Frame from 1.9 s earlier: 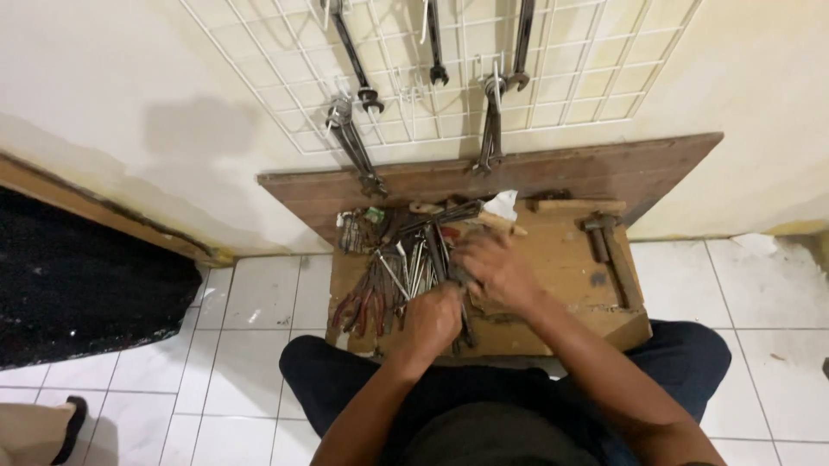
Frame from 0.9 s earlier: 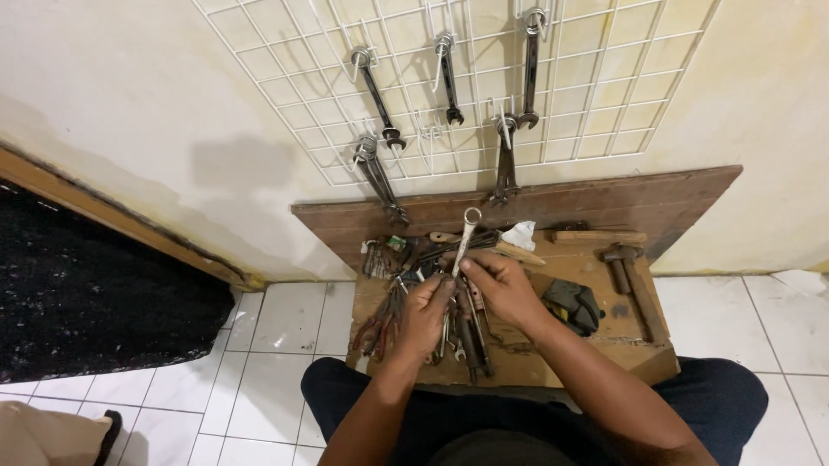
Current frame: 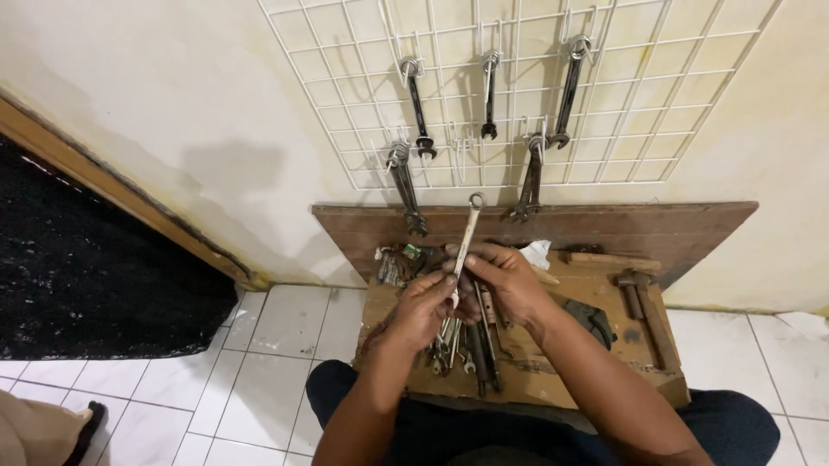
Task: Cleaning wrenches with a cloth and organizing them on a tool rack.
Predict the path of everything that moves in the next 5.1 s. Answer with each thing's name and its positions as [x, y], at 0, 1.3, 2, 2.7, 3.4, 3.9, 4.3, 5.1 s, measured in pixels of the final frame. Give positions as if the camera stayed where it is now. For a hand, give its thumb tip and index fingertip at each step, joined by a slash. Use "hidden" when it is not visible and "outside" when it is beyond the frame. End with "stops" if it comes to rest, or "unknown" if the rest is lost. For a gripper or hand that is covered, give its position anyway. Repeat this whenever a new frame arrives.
silver combination wrench: [464, 249] [376, 71] [378, 68] [402, 122] [442, 184] [442, 184] [442, 184] hidden
dark grey and yellow cloth: [587, 325] [587, 325] [587, 325] [587, 325] [596, 326] [588, 351] [596, 363] [618, 372]
left hand: [455, 276]/[465, 283] [388, 66]/[391, 46] [396, 74]/[398, 55] [409, 86]/[400, 71] [403, 96]/[393, 76] [385, 149]/[380, 162] [386, 205]/[375, 187] [455, 378]/[451, 375]
right hand: [469, 255]/[460, 248] [395, 81]/[396, 86] [396, 77]/[397, 84] [409, 148]/[415, 136] [589, 307]/[593, 296] [597, 352]/[599, 336] [611, 367]/[610, 350] [482, 388]/[508, 368]

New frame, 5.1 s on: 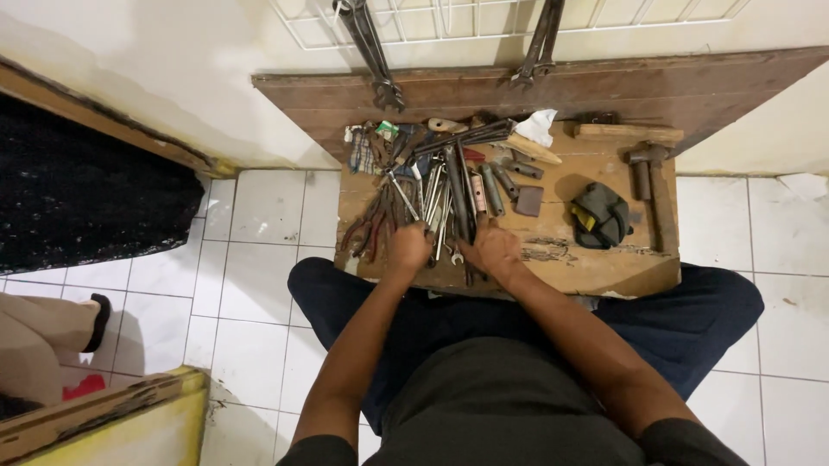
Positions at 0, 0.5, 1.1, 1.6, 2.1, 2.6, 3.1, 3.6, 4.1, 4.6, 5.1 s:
left hand: [429, 237]/[425, 235] [437, 233]/[426, 234] [476, 241]/[453, 245] [477, 247]/[447, 233] [476, 252]/[445, 230] [473, 250]/[444, 235] [470, 250]/[446, 236] [454, 249]/[433, 234] [464, 248]/[440, 237] [468, 250]/[437, 232] [459, 250]/[431, 229]
right hand: [456, 244]/[483, 223] [466, 239]/[481, 229] [502, 245]/[498, 235] [488, 251]/[489, 237] [489, 248]/[494, 235] [495, 242]/[493, 227] [485, 247]/[477, 242] [483, 250]/[476, 243] [486, 249]/[480, 241] [486, 247]/[477, 237] [477, 251]/[468, 244]

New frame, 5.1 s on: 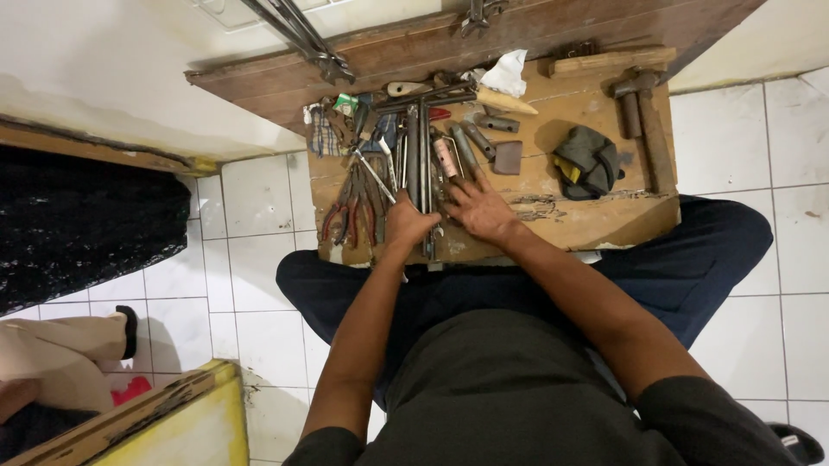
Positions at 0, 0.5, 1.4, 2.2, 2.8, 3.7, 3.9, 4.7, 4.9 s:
dark grey and yellow cloth: [587, 163] [587, 163] [587, 163] [587, 163] [569, 154] [574, 152] [574, 151] [575, 153] [565, 160]
slim silver wrench: [376, 177] [376, 177] [376, 177] [376, 177] [376, 177] [358, 180] [352, 180] [369, 172] [363, 168]
small silver open-end wrench: hidden [434, 211] [451, 200] stops
thin dark wrench: hidden hidden [452, 177] [470, 183] stops
long dark T-handle socket wrench: [413, 171] [411, 170] [405, 171] [402, 172] [379, 181] stops
long thin steel T-handle wrench: [426, 175] [424, 174] [419, 174] [420, 174] [403, 181] stops
left hand: [436, 215]/[407, 197] [436, 214]/[406, 195] [439, 213]/[407, 199] [437, 213]/[413, 207] [349, 201]/[340, 206] [378, 201]/[373, 207] [366, 202]/[365, 206] stops
right hand: [455, 214]/[445, 208] [456, 216]/[441, 210] [469, 204]/[458, 194] [487, 200]/[489, 190] [544, 173]/[553, 139] [547, 180]/[571, 134] [549, 176]/[570, 133] [567, 162]/[584, 139] [557, 168]/[568, 140]

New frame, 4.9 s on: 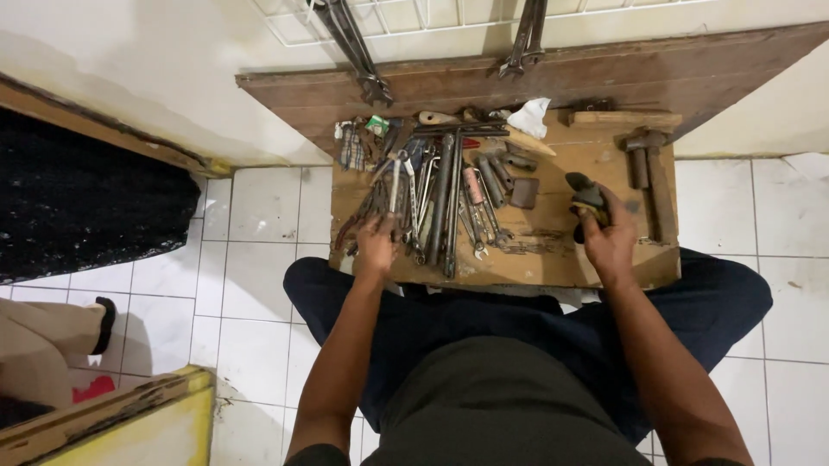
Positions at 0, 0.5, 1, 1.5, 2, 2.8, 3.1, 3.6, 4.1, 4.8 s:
dark grey and yellow cloth: [588, 205] [542, 237] [553, 252] stops
small brown sandpaper piece: [523, 193] [523, 193] [530, 189] [514, 229] [550, 219] [576, 208] [582, 200] [583, 198] [586, 198] [501, 230]
slim silver wrench: [394, 188] [390, 190] [435, 199] [492, 206] [480, 200] [480, 200] [480, 200] [480, 200] [480, 200] hidden
large silver combination wrench: [412, 197] [412, 197] [412, 197] [412, 197] [412, 197] [396, 190] [423, 193] [462, 199] [457, 200] [479, 171]
left hand: [389, 216]/[395, 223] [392, 218]/[396, 223] [424, 232]/[427, 227] [474, 238]/[480, 246] [454, 214]/[452, 212] [396, 220]/[390, 214] [416, 221]/[416, 217] [451, 228]/[458, 219] [449, 237]/[456, 231] [497, 230]/[486, 210]
right hand: [580, 211]/[593, 187] [527, 256]/[531, 230] [524, 206]/[524, 182] [522, 223]/[524, 221] [562, 209]/[561, 202] [560, 219]/[573, 199] [570, 215]/[583, 193] [582, 216]/[590, 188] [596, 213]/[589, 204] [508, 235]/[510, 236]

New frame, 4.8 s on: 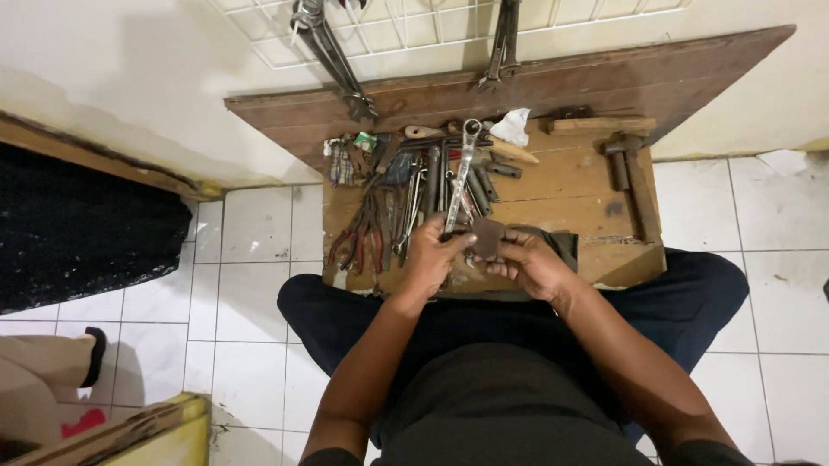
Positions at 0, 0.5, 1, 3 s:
small brown sandpaper piece: [486, 237] [512, 215] [491, 203] [473, 211]
large silver combination wrench: [460, 181] [464, 206] [471, 234] [461, 240]
left hand: [482, 237]/[470, 218] [456, 237]/[467, 239] [457, 260]/[469, 264] [452, 263]/[461, 266]
right hand: [493, 241]/[494, 242] [507, 223]/[503, 208] [504, 228]/[474, 199] [492, 241]/[454, 224]

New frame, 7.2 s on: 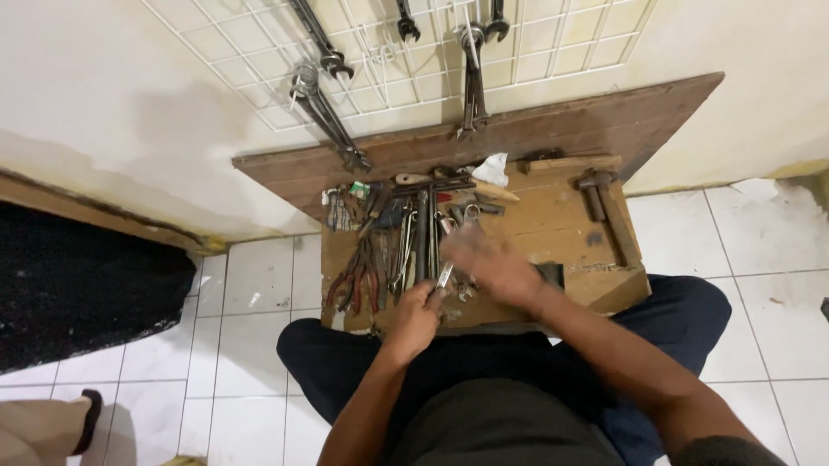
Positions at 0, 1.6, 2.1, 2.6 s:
small brown sandpaper piece: [461, 242] [451, 251] [469, 212] [461, 227]
right hand: [484, 236]/[455, 219] [471, 266]/[437, 253] [481, 237]/[448, 223] [481, 257]/[443, 238]

